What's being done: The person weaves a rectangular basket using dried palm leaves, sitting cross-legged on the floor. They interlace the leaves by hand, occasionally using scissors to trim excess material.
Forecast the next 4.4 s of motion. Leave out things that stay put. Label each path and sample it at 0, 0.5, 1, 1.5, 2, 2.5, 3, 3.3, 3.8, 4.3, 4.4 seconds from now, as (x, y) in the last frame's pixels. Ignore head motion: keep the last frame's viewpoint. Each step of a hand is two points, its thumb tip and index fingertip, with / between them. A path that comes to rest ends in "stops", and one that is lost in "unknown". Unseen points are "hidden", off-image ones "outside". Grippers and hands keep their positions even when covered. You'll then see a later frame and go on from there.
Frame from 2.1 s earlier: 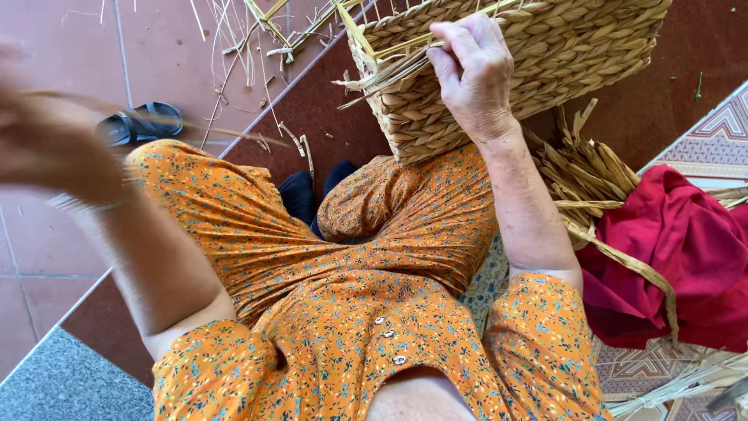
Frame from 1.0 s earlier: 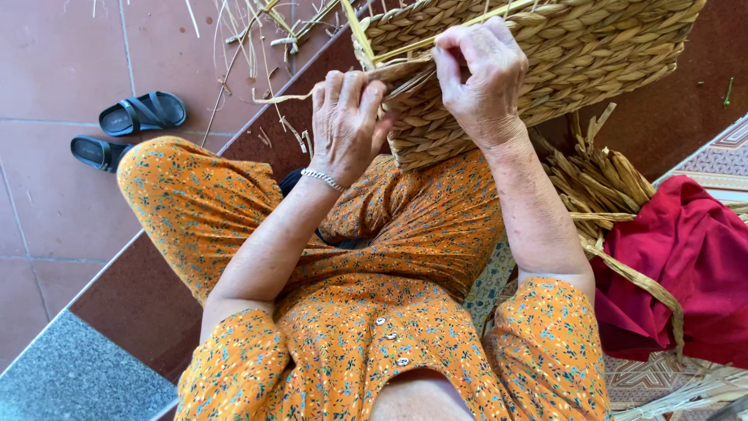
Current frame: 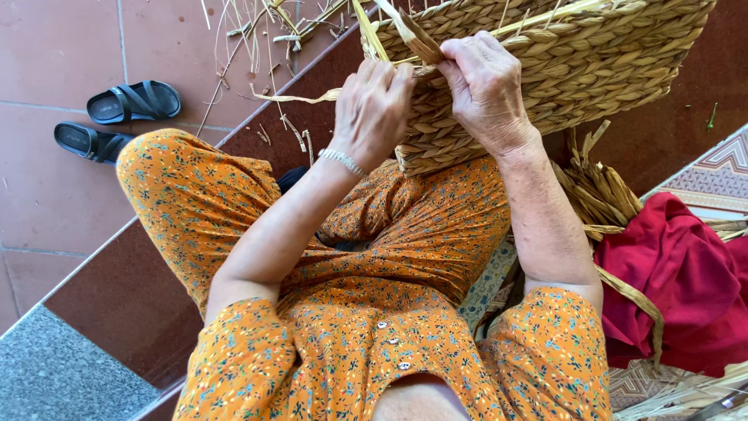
rectangular woven basket: (528, 68) (527, 65) (526, 66) (522, 68) (518, 63) (513, 63) (509, 69) (506, 65) (503, 58) (462, 125) (462, 125)
dried palm leaf strand: (334, 94) (336, 89) (336, 82) (321, 97) (321, 111) (315, 121) (336, 138) (291, 106) (304, 113) hidden hidden
left hand: (409, 84)/(407, 72) (425, 67)/(415, 79) (421, 79)/(419, 76) (370, 85)/(388, 49) (375, 104)/(372, 110) (380, 130)/(364, 99) (334, 148)/(331, 136) (259, 110)/(254, 107) (274, 106)/(269, 109) (318, 187)/(316, 188) (315, 188)/(314, 187)
right hand: (440, 61)/(444, 53) (444, 60)/(444, 51) (434, 57)/(429, 47) (425, 76)/(431, 75) (427, 61)/(435, 70) (419, 65)/(408, 65) (421, 82)/(410, 72) (408, 88)/(409, 81) (410, 100)/(421, 86) (570, 114)/(572, 113) (598, 130)/(596, 128)

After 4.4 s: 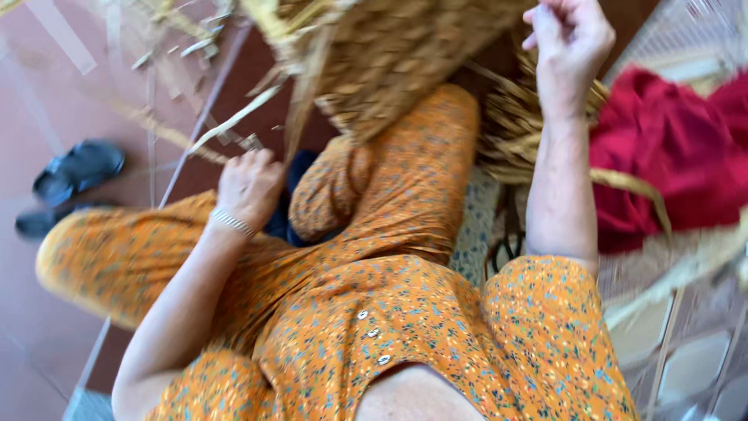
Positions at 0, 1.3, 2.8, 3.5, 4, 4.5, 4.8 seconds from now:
rectangular woven basket: (386, 47) (386, 47) (386, 47) (386, 47) (386, 47) (386, 47) outside
dried palm leaf strand: hidden (525, 147) (402, 196) (464, 160) (380, 106) outside (107, 138)
left hand: (274, 177)/(273, 177) (281, 140)/(283, 117) (405, 174)/(408, 133) (461, 181)/(458, 177) (343, 90)/(352, 80) outside (222, 23)/(206, 18)

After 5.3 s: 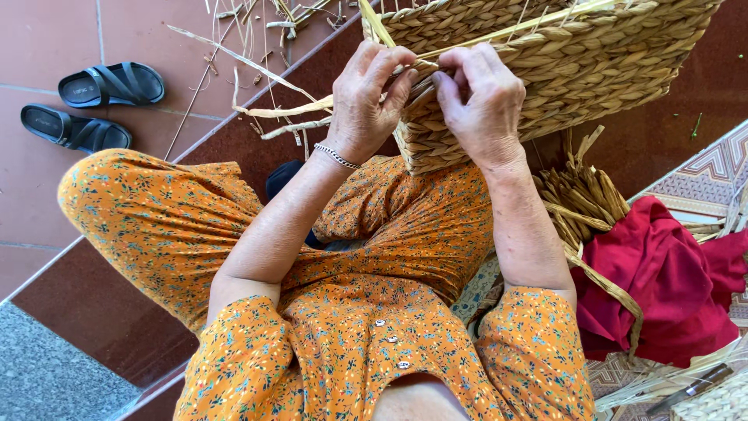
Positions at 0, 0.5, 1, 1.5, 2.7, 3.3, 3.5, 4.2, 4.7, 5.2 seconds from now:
rectangular woven basket: (538, 68) (536, 67) (538, 68) (536, 67) (537, 57) stops
dried palm leaf strand: (316, 106) (322, 110) (327, 83) (327, 75) (364, 85) hidden hidden hidden hidden hidden
left hand: (412, 73)/(409, 59) (423, 74)/(420, 66) (422, 87)/(437, 68) (396, 141)/(371, 91) (362, 86)/(369, 69) (407, 96)/(415, 81) (393, 110)/(408, 89) (403, 65)/(421, 58) (404, 59)/(414, 55) (309, 66)/(317, 68)
right hand: (437, 71)/(444, 64) (437, 79)/(445, 79) (441, 74)/(445, 73) (443, 63)/(428, 62) (422, 85)/(426, 74) (437, 97)/(422, 60) (438, 97)/(415, 63) (420, 96)/(414, 57) (427, 86)/(429, 67) (426, 80)/(439, 66)

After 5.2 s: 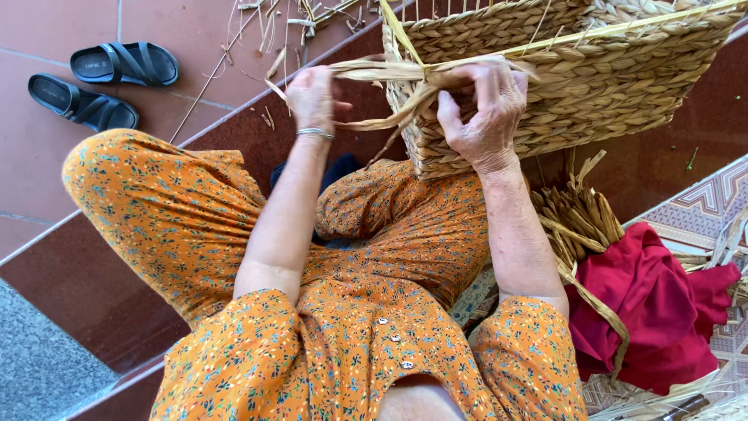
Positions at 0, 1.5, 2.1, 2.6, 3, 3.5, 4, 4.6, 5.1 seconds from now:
rectangular woven basket: (554, 76) (554, 87) (554, 85) (554, 87) (553, 87) (553, 83) (527, 68) (388, 149) (377, 169)
left hand: (329, 67)/(336, 69) (269, 68)/(309, 90) (418, 86)/(409, 79) (408, 102)/(406, 95) (419, 123)/(412, 98) (407, 70)/(405, 61) (333, 62)/(326, 57) (301, 182)/(259, 100) (234, 194)/(163, 159)
right hand: (446, 91)/(461, 79) (463, 73)/(452, 51) (437, 77)/(431, 60) (429, 86)/(435, 72) (430, 80)/(432, 68) (421, 88)/(431, 66) (568, 15)/(598, 19) (532, 145)/(548, 131) (492, 178)/(514, 166)

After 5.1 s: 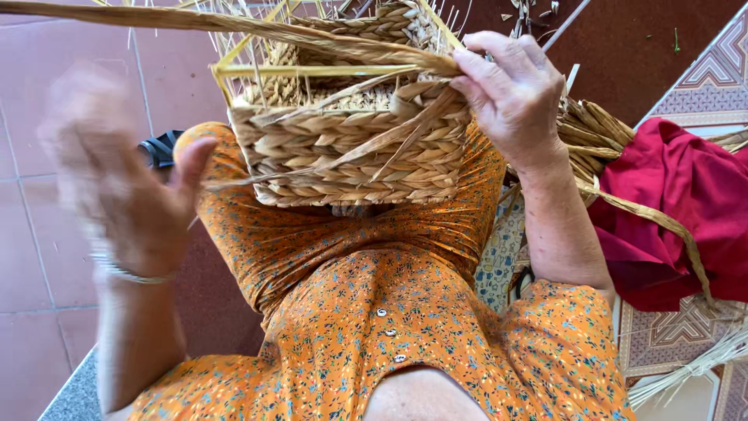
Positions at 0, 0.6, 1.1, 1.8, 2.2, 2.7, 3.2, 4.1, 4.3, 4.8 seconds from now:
rectangular woven basket: (345, 108) (341, 102) (342, 103) (343, 105) (345, 103) (343, 96) (348, 95) (348, 99) (353, 95) (346, 89)
left hand: (224, 149)/(154, 112) (416, 81)/(421, 29) (425, 131)/(440, 92) (345, 130)/(341, 123) (398, 188)/(377, 142) (328, 144)/(334, 123) unknown
right hand: (448, 78)/(459, 54) (451, 68)/(458, 57) (437, 69)/(440, 65) (454, 54)/(458, 67) (444, 49)/(434, 55) (420, 95)/(418, 76) (420, 99)/(429, 88) (421, 125)/(436, 122) (423, 122)/(443, 123) (443, 102)/(470, 113)

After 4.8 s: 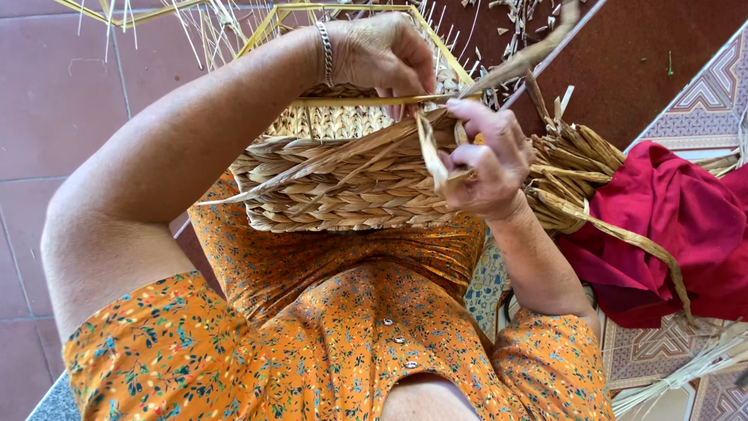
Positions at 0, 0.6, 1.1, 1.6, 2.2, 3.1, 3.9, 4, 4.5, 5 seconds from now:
rectangular woven basket: (348, 123) (345, 120) (353, 130) (345, 130) (342, 131) (344, 113) (344, 107) (343, 111) (343, 114) (342, 108)
left hand: (411, 91)/(415, 96) (278, 61)/(269, 39) (235, 23)/(242, 19) unknown
right hand: (436, 141)/(461, 152) (468, 116)/(506, 68) (454, 129)/(466, 67) (436, 124)/(433, 109) (410, 127)/(415, 116) (440, 115)/(438, 115) (456, 110)/(471, 111) (451, 107)/(471, 110) (452, 112)/(462, 106) (443, 112)/(455, 113)

